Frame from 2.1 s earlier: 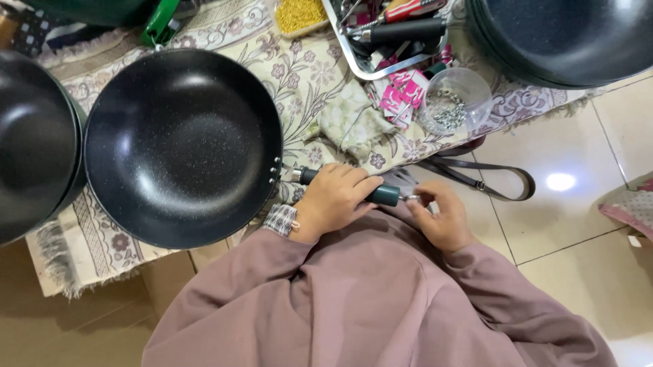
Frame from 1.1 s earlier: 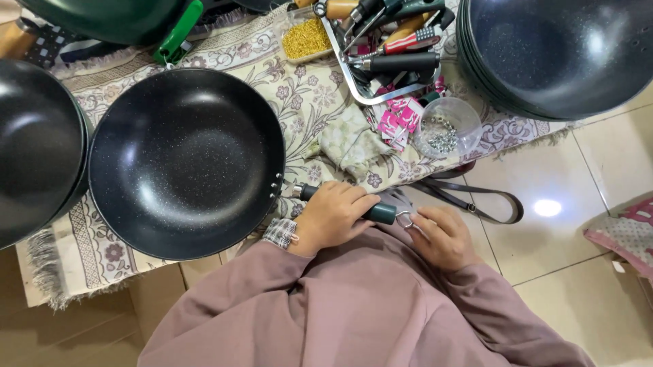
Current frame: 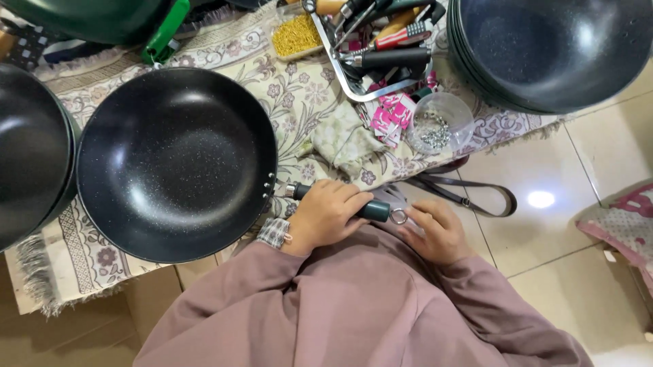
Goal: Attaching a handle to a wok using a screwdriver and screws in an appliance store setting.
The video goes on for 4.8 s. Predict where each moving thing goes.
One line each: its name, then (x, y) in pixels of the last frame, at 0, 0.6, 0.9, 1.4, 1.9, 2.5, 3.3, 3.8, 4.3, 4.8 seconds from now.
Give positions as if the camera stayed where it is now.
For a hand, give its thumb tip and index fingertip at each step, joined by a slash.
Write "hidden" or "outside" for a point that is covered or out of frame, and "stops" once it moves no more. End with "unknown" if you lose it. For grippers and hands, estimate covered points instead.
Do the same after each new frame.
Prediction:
right hand: (400, 227)/(406, 210) (409, 228)/(419, 209) (400, 222)/(404, 213) (398, 223)/(404, 210) (399, 208)/(401, 200) (398, 206)/(401, 198) (399, 215)/(400, 207) (393, 219)/(397, 203) (392, 208)/(388, 202) (399, 196)/(392, 210)

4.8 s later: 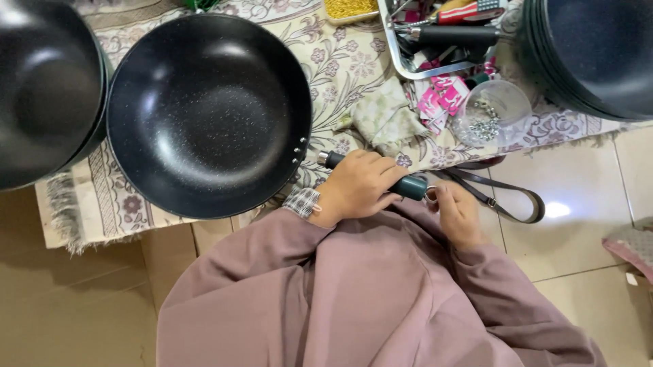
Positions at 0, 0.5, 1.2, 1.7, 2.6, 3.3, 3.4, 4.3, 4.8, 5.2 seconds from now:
left hand: (401, 196)/(405, 170) (402, 195)/(406, 169) (402, 195)/(406, 168) (400, 196)/(404, 171) (390, 191)/(391, 163) (313, 175)/(297, 127) (312, 170)/(300, 133) (298, 178)/(291, 153) (301, 176)/(295, 152) (301, 173)/(293, 149)
right hand: (440, 184)/(428, 197) (439, 187)/(433, 200) (438, 183)/(428, 190) (425, 202)/(430, 189) (434, 182)/(431, 200) (432, 189)/(426, 205) (433, 188)/(425, 207) (428, 204)/(433, 175) (426, 193)/(431, 173) (451, 188)/(429, 187)

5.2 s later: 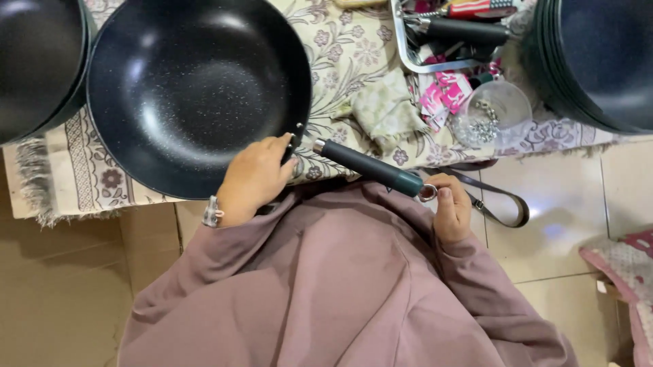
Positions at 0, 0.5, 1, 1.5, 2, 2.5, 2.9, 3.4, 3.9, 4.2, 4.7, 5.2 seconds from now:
black speckled wok with black and green handle: (199, 95) (204, 91) (204, 91) (215, 105) stops
silver ring-headed screw: (428, 192) (426, 187) (427, 187) (445, 197) (441, 197) (443, 193) (443, 194) (445, 195) (442, 199) (440, 200) (442, 188) (443, 189)
left hand: (294, 161)/(288, 135) (303, 159)/(300, 115) (297, 156)/(301, 116) (311, 163)/(312, 129) (322, 168)/(316, 124) (399, 199)/(426, 168) (406, 181)/(416, 169) (403, 191)/(413, 170) (406, 190)/(415, 172) (407, 191)/(414, 173) (402, 185)/(412, 166) (406, 188)/(416, 165)
right hand: (446, 189)/(423, 186) (436, 174)/(422, 192) (438, 180)/(418, 191) (442, 196)/(435, 192) (448, 181)/(436, 201) (418, 205)/(438, 175) (417, 197)/(431, 173) (418, 198)/(433, 169) (415, 200)/(423, 178) (417, 200)/(424, 179) (435, 195)/(437, 187) (435, 192)/(435, 184)

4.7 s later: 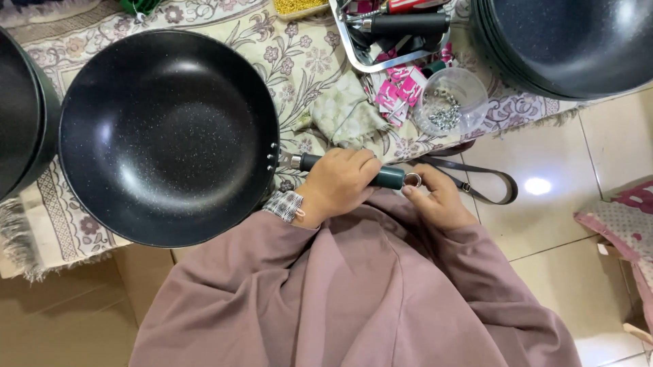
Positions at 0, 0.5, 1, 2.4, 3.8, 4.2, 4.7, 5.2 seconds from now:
left hand: (371, 184)/(375, 165) (375, 186)/(379, 163) (377, 185)/(378, 162) (372, 187)/(379, 164) (377, 189)/(378, 164) (376, 189)/(377, 163) (376, 188)/(375, 161) (356, 187)/(350, 158)
right hand: (406, 188)/(407, 180) (405, 185)/(403, 178) (421, 184)/(409, 170) (408, 188)/(410, 172) (414, 172)/(407, 192) (408, 174)/(400, 193) (409, 171)/(399, 192) (387, 187)/(393, 163)

